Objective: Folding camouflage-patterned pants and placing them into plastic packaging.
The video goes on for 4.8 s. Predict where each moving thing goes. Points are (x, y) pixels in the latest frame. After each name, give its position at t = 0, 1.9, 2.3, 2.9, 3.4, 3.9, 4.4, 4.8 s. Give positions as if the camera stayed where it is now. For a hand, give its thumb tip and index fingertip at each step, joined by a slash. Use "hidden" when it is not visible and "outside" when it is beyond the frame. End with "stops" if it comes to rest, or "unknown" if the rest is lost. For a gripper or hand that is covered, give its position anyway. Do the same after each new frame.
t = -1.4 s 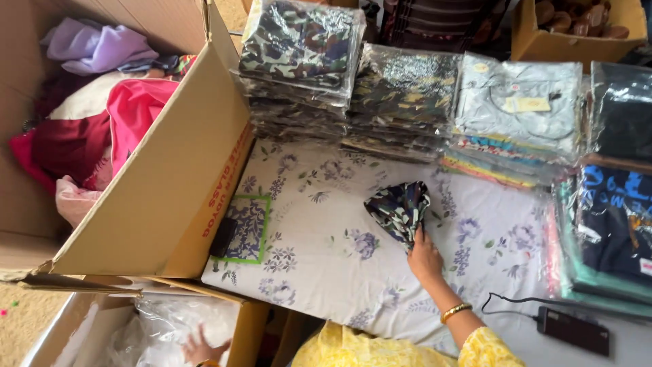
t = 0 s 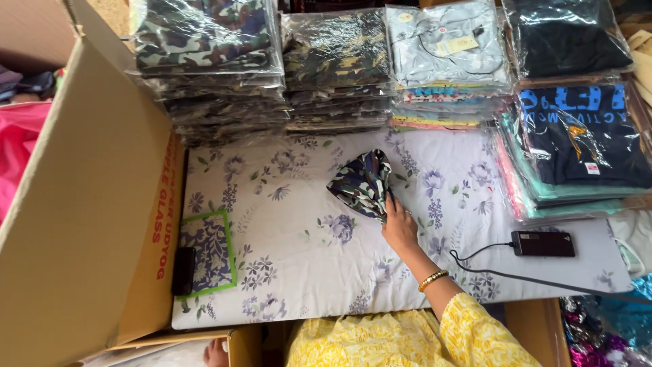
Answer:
folded camouflage pants: (363, 185) (371, 182) (409, 186) (434, 177) (436, 173) (430, 181) (431, 186) (454, 175)
clear plastic bag: hidden hidden (342, 214) (342, 205) (337, 208) (348, 215) (357, 220) (364, 193)
right hand: (385, 224)/(390, 193) (392, 221)/(397, 190) (421, 216)/(432, 195) (442, 215)/(456, 196) (445, 211)/(460, 192) (444, 219)/(458, 196) (446, 222)/(459, 200) (459, 215)/(474, 199)

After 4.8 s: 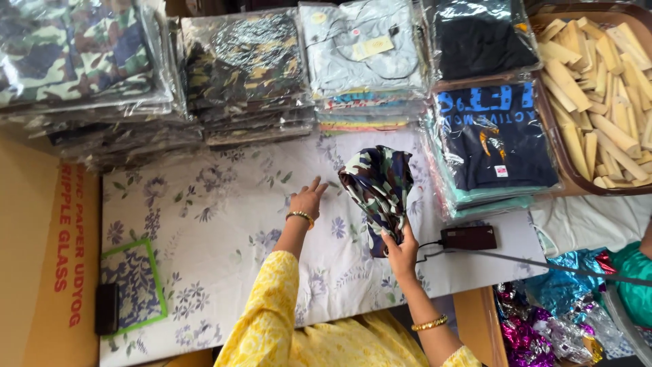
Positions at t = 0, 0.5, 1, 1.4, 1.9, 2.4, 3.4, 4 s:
folded camouflage pants: (377, 190) (390, 192) (407, 178) (389, 182) (394, 185) (358, 220) (336, 227) (314, 207)
clear plastic bag: (295, 209) (322, 195) (293, 202) (286, 214) (301, 212) (304, 221) (317, 220) (320, 211)
left hand: (314, 206)/(326, 186) (308, 172)/(311, 168) (278, 233)/(283, 219) (330, 245)/(326, 231) (330, 231)/(330, 234) (327, 236)/(336, 227) (335, 252)/(358, 232) (346, 272)/(353, 248)
right hand: (383, 231)/(398, 212) (395, 232)/(408, 215) (402, 224)/(421, 205) (393, 225)/(411, 204) (402, 232)/(418, 210) (391, 257)/(394, 227) (363, 254)/(363, 226) (337, 258)/(326, 237)

